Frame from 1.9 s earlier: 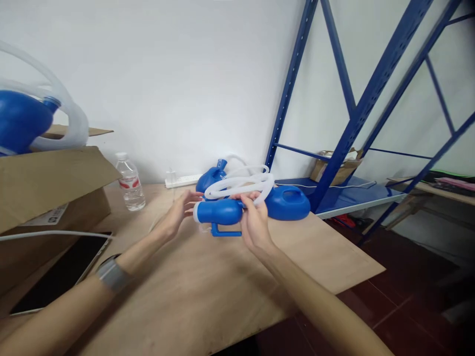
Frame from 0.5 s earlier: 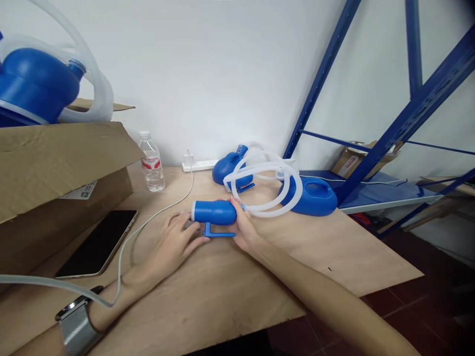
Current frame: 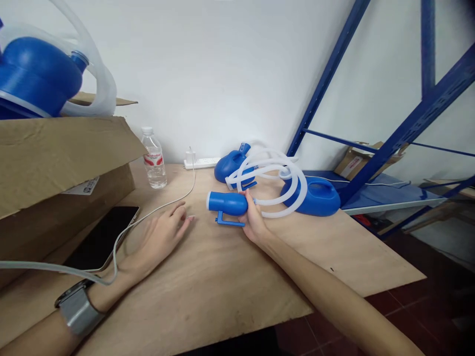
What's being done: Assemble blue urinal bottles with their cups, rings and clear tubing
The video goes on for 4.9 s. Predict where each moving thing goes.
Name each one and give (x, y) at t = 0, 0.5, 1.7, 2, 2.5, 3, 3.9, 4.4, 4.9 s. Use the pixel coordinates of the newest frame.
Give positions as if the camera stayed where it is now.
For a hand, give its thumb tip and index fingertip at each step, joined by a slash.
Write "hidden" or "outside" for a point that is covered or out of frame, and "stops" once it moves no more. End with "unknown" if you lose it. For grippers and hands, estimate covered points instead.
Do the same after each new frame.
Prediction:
blue cup with handle: (228, 204) (211, 222) (195, 213) (205, 219) (217, 229) (219, 218) (209, 209) (216, 220) (217, 215)
coiled clear tubing with cap: (269, 185) (271, 186) (260, 177) (263, 181) (266, 179) (265, 171) (261, 176) (267, 182) (267, 182)
white plastic ring: (209, 202) (187, 233) (169, 225) (182, 228) (191, 242) (197, 239) (185, 224) (198, 235) (198, 228)
left hand: (192, 216)/(191, 215) (201, 234)/(204, 206) (194, 222)/(189, 223) (201, 230)/(198, 211) (215, 239)/(209, 238) (215, 219)/(212, 236) (210, 223)/(200, 218) (216, 236)/(203, 219) (216, 229)/(205, 212)
right hand: (245, 187)/(241, 193) (235, 198)/(223, 205) (248, 185)/(247, 200) (230, 195)/(228, 197) (254, 187)/(260, 204) (254, 179)/(262, 195) (253, 172)/(250, 181) (224, 202)/(219, 199) (228, 197)/(219, 199)

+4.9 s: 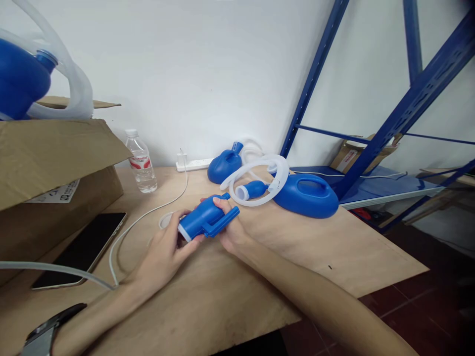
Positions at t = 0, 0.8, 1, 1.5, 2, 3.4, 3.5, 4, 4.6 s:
blue cup with handle: (205, 218) (210, 214) (211, 213) (214, 214) (211, 214) (204, 195) stops
large blue urinal bottle: (307, 195) (307, 195) (307, 195) (307, 195) (307, 195) (303, 196) (303, 197) (303, 202) (295, 211)
white plastic ring: (184, 232) (190, 222) (192, 222) (199, 227) (196, 226) (186, 226) (186, 226) (186, 227) hidden
left hand: (202, 233)/(192, 215) (201, 231)/(194, 213) (200, 233)/(194, 210) (179, 237)/(201, 224) (196, 233)/(193, 212) (183, 233)/(193, 224) (185, 234)/(192, 224) (190, 236)/(194, 226) (255, 207)/(256, 187)
right hand: (215, 197)/(206, 201) (222, 194)/(217, 199) (222, 194)/(218, 199) (223, 193)/(219, 201) (223, 194)/(220, 201) (287, 173)/(288, 165) (282, 171)/(281, 167) (282, 173)/(279, 167) (269, 183)/(270, 184)

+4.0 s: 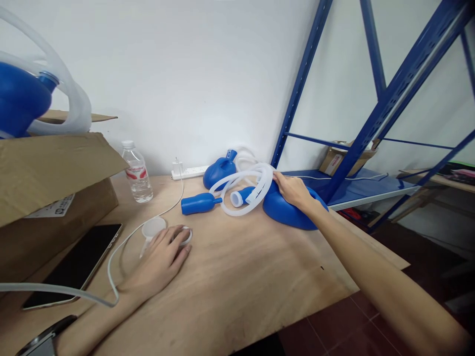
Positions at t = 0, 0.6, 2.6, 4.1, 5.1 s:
large blue urinal bottle: (294, 206) (287, 215) stops
coiled clear tubing with cap: (245, 189) (245, 189) (185, 196) (196, 194) (179, 210)
white plastic ring: (183, 235) hidden (179, 259) hidden hidden
left hand: (187, 245)/(191, 234) (249, 212)/(250, 194) (253, 199)/(244, 198) (264, 184)/(248, 195) (234, 245)/(227, 244)
right hand: (273, 179)/(270, 173) (261, 189)/(262, 190) (251, 199)/(258, 182) (249, 202)/(257, 190) (250, 198)/(257, 182)

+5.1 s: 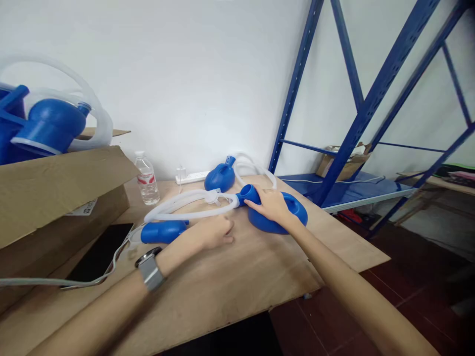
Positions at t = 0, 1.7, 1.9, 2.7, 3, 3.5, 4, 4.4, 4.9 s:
large blue urinal bottle: (277, 212) (261, 228) (258, 229) (254, 232) (255, 231) (255, 232) (259, 226) (262, 222) (262, 223)
white plastic ring: hidden hidden (196, 232) (218, 206) (219, 206) (216, 206) (223, 200) (227, 197) (227, 197)
left hand: (230, 239)/(225, 239) (191, 248)/(186, 252) (200, 236)/(204, 230) (228, 207)/(224, 192) (226, 206)/(227, 192) (227, 210)/(223, 188) (164, 229)/(160, 239) (192, 211)/(198, 203) (201, 186)/(205, 182)
right hand: (245, 200)/(252, 185) (231, 218)/(237, 209) (227, 220)/(230, 209) (224, 221)/(229, 213) stops

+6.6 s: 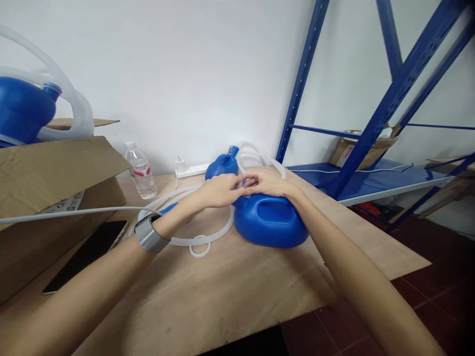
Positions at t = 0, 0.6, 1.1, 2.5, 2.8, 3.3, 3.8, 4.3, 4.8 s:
blue cup with handle: (168, 209) hidden hidden (178, 214) (178, 216) (176, 215) (157, 215) (161, 212) (163, 214)
large blue urinal bottle: (270, 220) (270, 220) (270, 221) (276, 204) (277, 204) (296, 195) (287, 191) stops
coiled clear tubing with cap: (188, 214) (187, 215) (187, 214) (191, 198) (193, 190) (224, 193) (241, 206) stops
white plastic ring: (200, 246) (200, 246) (200, 246) (200, 246) (200, 246) (200, 246) (200, 246) (196, 229) (194, 218)
left hand: (251, 189)/(239, 195) (245, 190)/(237, 195) (245, 189)/(238, 194) (177, 234)/(188, 230) (178, 226)/(174, 214) (179, 223)/(171, 205) (166, 212)/(147, 195) (175, 218)/(152, 192) (173, 221)/(156, 191)
right hand: (241, 194)/(235, 186) (248, 199)/(236, 186) (248, 199)/(236, 185) (203, 237)/(191, 226) (231, 210)/(210, 199) (256, 192)/(248, 184) unknown

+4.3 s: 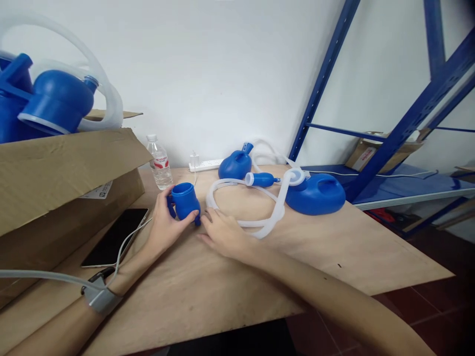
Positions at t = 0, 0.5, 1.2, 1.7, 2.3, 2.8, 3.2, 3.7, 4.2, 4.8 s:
blue cup with handle: (184, 203) (187, 204) (200, 222) (206, 212) (236, 206) (221, 224) (217, 232) (216, 227) (216, 230) (225, 218)
translucent lid with strap: (163, 220) (163, 220) (163, 220) (163, 220) (170, 202) (176, 189) (208, 205) (209, 204) (209, 207) (223, 193)
white plastic ring: (217, 219) (214, 210) (204, 212) (210, 200) (237, 181) (210, 202) (206, 210) (207, 208) hidden hidden
left hand: (196, 209)/(176, 184) (195, 212)/(181, 182) (211, 228)/(198, 195) (212, 216)/(209, 191) (183, 219)/(184, 211) (183, 188)/(179, 189) (201, 207)/(209, 195) (197, 211)/(206, 206) (206, 218)/(203, 213) (199, 210)/(202, 205)
right hand: (199, 237)/(201, 222) (215, 213)/(206, 204) (197, 228)/(193, 193) (200, 213)/(203, 186) (242, 181)/(230, 187) (222, 199)/(208, 199) (214, 208)/(210, 194) (217, 206)/(212, 194) (212, 211)/(213, 199) (228, 192)/(227, 187)

